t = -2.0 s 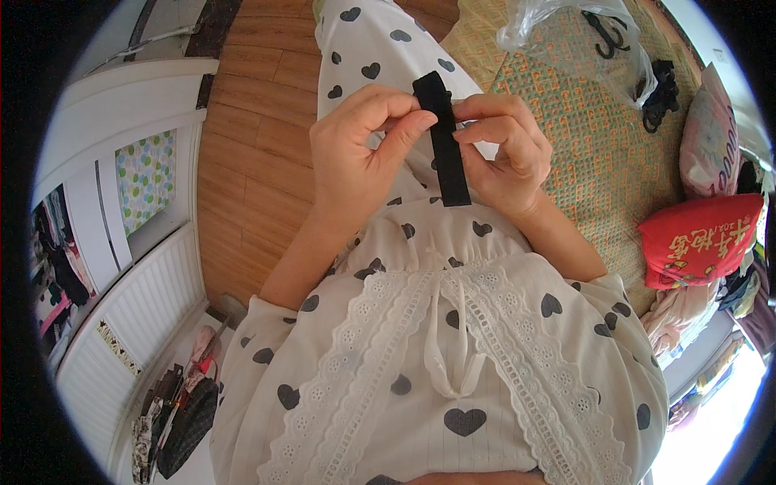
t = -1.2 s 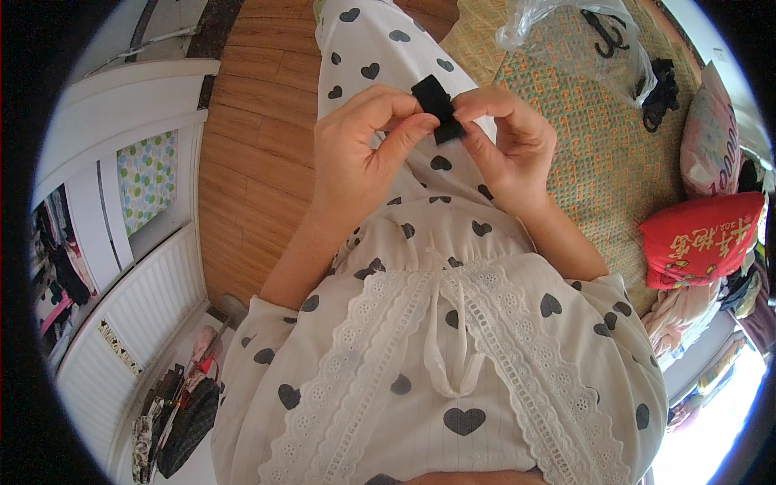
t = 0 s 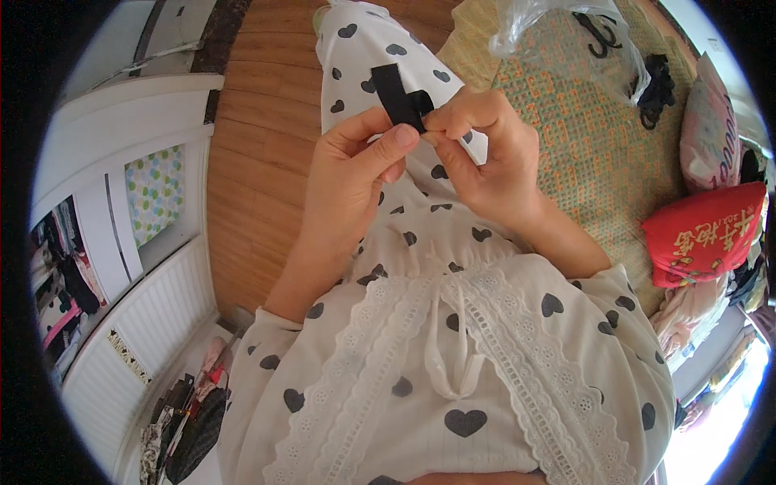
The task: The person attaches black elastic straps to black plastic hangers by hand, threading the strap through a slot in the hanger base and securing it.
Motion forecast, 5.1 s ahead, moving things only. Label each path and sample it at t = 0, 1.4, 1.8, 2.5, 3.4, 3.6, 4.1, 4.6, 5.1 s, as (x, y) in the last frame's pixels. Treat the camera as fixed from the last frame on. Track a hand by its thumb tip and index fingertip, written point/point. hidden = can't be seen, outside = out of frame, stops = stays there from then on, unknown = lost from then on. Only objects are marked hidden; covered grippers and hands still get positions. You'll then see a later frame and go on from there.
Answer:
black plastic double hook hanger: (420, 103) (396, 78) (413, 60) (540, 47) hidden hidden hidden hidden hidden
black elastic strap: (396, 99) (432, 126) (442, 116) (562, 98) hidden hidden hidden hidden hidden
black plastic double hook hanger: (594, 32) (594, 32) (594, 32) (594, 32) (587, 32) (577, 34) (532, 110) (480, 126) (471, 127)
black elastic strap: hidden hidden hidden hidden hidden hidden hidden (580, 21) (562, 104)
left hand: (410, 129)/(415, 123) (428, 151)/(417, 140) (438, 153)/(438, 151) (537, 115)/(538, 100) (485, 110)/(491, 92) (489, 111)/(491, 91) (509, 109)/(509, 81) (470, 113)/(480, 106) (463, 111)/(475, 103)
right hand: (434, 133)/(447, 126) (425, 148)/(439, 150) (436, 118)/(465, 154) (584, 81)/(578, 112) (582, 43)/(590, 31) (582, 44)/(588, 33) (532, 77)/(521, 76) (574, 33)/(580, 26) (574, 81)/(580, 73)

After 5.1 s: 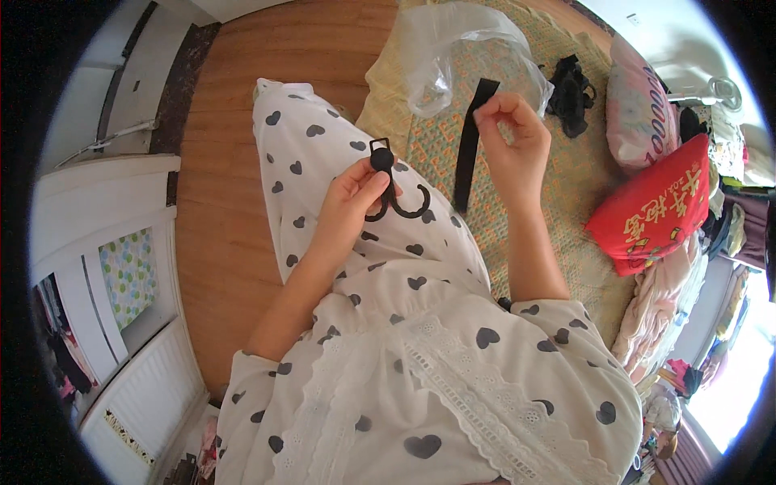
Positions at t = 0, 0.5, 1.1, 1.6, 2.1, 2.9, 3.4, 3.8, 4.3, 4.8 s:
black plastic double hook hanger: (389, 188) (346, 195) (333, 188) (326, 193) (320, 199) (317, 198) (333, 187) (339, 193) stops
black elastic strap: (469, 143) (414, 209) (397, 220) (398, 217) (390, 215) (394, 212) (399, 224) (404, 226) (385, 239) (407, 231)
left hand: (381, 174)/(393, 163) (346, 184)/(354, 163) (349, 187)/(343, 165) (343, 188)/(335, 169) (339, 190)/(336, 170) (332, 188)/(327, 167) (332, 189)/(340, 174) (332, 193)/(346, 179) stops
right hand: (476, 117)/(479, 108) (392, 174)/(393, 161) (367, 184)/(373, 174) (364, 183)/(369, 173) (363, 180)/(351, 164) (366, 179)/(360, 159) (366, 179)/(362, 177) (377, 185)/(372, 191) (374, 189)/(376, 193) (375, 183)/(369, 191)

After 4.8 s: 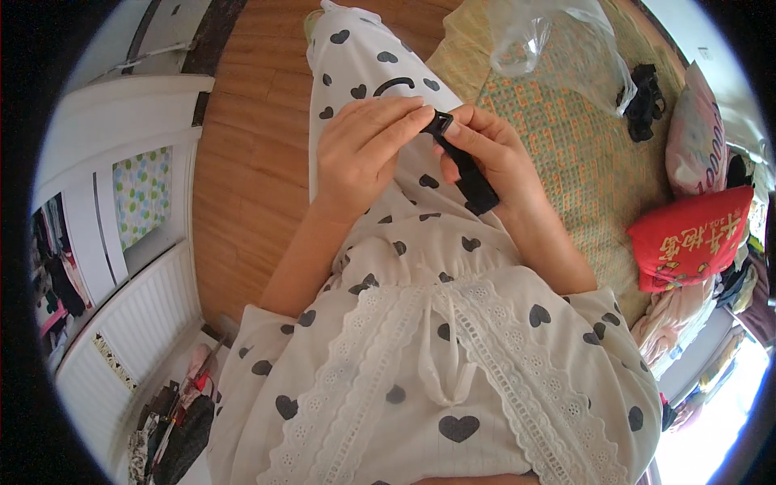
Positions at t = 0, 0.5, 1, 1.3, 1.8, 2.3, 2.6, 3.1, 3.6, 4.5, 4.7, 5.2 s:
black plastic double hook hanger: (424, 118) (426, 121) (431, 125) (436, 129) (435, 135) (439, 131) (437, 129) (415, 151) (390, 174) (380, 150) stops
black elastic strap: (473, 184) (477, 183) (484, 187) (483, 186) (479, 198) (470, 161) (479, 172) (437, 181) (414, 156) (425, 162) stops
left hand: (397, 125)/(425, 108) (404, 130)/(428, 112) (402, 131)/(433, 113) (403, 131)/(434, 116) (421, 136)/(429, 134) (416, 147)/(425, 138) (405, 143)/(410, 139) (401, 150)/(403, 150) (358, 108)/(357, 100) (414, 125)/(408, 139) (412, 123)/(405, 139) (418, 119)/(405, 137)
right hand: (450, 125)/(440, 132) (452, 131)/(449, 138) (458, 128)/(456, 139) (458, 132)/(463, 140) (445, 145)/(458, 143) (443, 152)/(454, 151) (446, 139)/(448, 134) (406, 175)/(417, 141) (403, 169)/(422, 151) (395, 157)/(410, 126) (396, 158)/(413, 122) (398, 158)/(415, 119)

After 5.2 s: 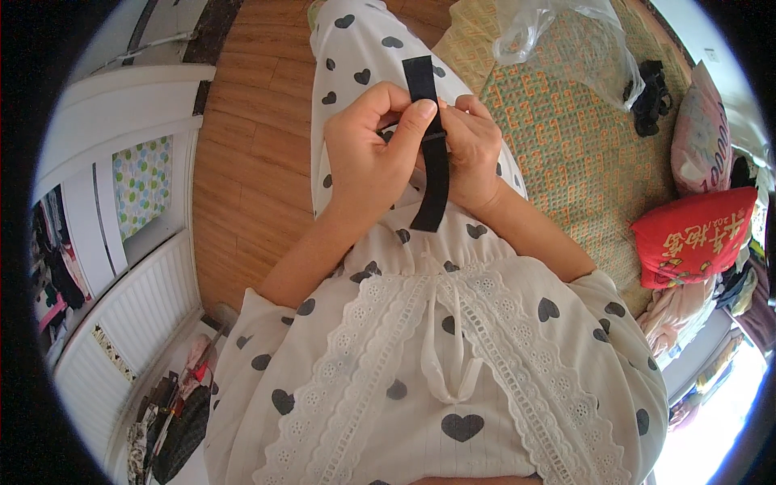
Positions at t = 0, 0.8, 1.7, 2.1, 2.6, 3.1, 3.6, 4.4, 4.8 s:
black plastic double hook hanger: (389, 131) hidden (362, 98) (368, 96) (374, 98) (381, 96) (371, 118) (367, 107) (363, 103)
black elastic strap: (434, 145) (426, 126) (408, 151) (414, 155) (422, 145) (407, 145) (411, 151) (414, 144) (423, 127)
left hand: (427, 104)/(413, 122) (407, 91)/(416, 98) (417, 139)/(429, 113) (419, 146)/(439, 120) (424, 147)/(429, 119) (424, 146)/(403, 123) (422, 154)/(402, 136) (419, 148)/(409, 122) (422, 139)/(415, 113)
right hand: (404, 143)/(422, 105) (405, 141)/(413, 114) (432, 137)/(418, 131) (428, 147)/(424, 134) (438, 130)/(436, 116) (424, 135)/(421, 123) (421, 146)/(422, 137) (425, 130)/(418, 130) (429, 119)/(426, 125)

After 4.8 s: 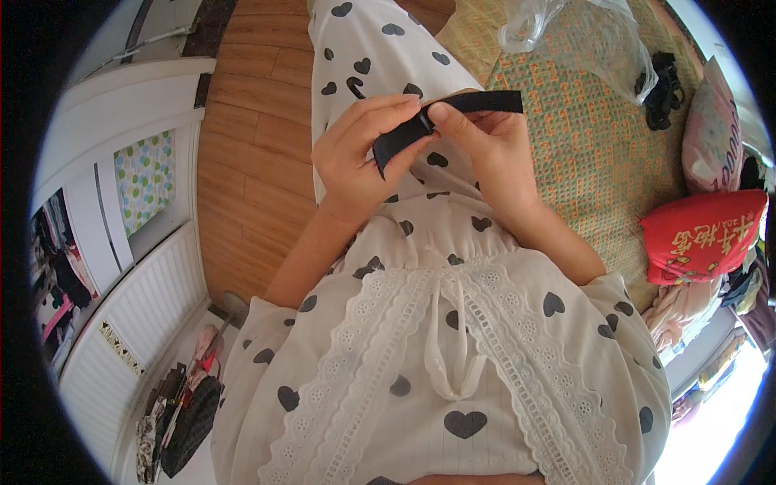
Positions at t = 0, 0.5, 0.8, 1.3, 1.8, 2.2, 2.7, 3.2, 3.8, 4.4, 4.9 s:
black plastic double hook hanger: (363, 96) hidden hidden hidden hidden hidden (429, 98) (433, 91) (439, 82) stops
black elastic strap: (427, 119) (445, 102) (435, 102) (435, 100) (416, 98) (418, 96) (415, 87) (437, 109) stops
left hand: (426, 132)/(417, 106) (415, 153)/(414, 140) (412, 154)/(407, 146) (440, 157)/(426, 141) (423, 145)/(376, 93) (405, 88)/(400, 84) (409, 80)/(412, 92) (414, 102)/(419, 96) (410, 101)/(414, 99) (414, 101)/(420, 96) (417, 98)/(424, 93)
right hand: (433, 111)/(430, 116) (443, 100)/(439, 97) (451, 98)/(441, 102) (442, 105)/(452, 92) (442, 108)/(445, 94) (435, 94)/(433, 98) (437, 112)/(444, 128) (446, 103)/(456, 128) (439, 117)/(455, 124) (438, 127)/(453, 123) (444, 122)/(455, 120)

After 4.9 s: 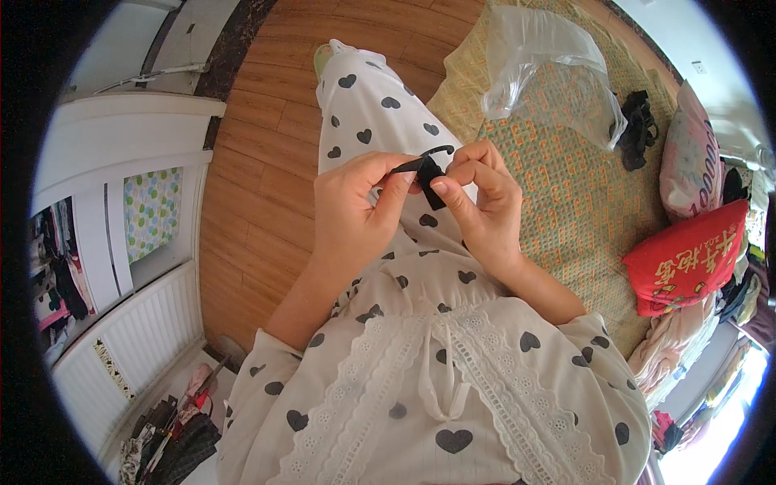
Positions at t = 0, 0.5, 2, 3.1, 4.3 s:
black plastic double hook hanger: (430, 153) (429, 152) (414, 149) (421, 150) (429, 221)
black elastic strap: (427, 175) (428, 175) (437, 184) (430, 202) (441, 161)
left hand: (408, 168)/(415, 163) (409, 170)/(417, 164) (413, 173)/(422, 165) (403, 176)/(422, 159) (436, 185)/(426, 159)
right hand: (431, 188)/(441, 185) (433, 185)/(442, 185) (444, 169)/(442, 175) (443, 181)/(440, 177) (451, 143)/(437, 154)

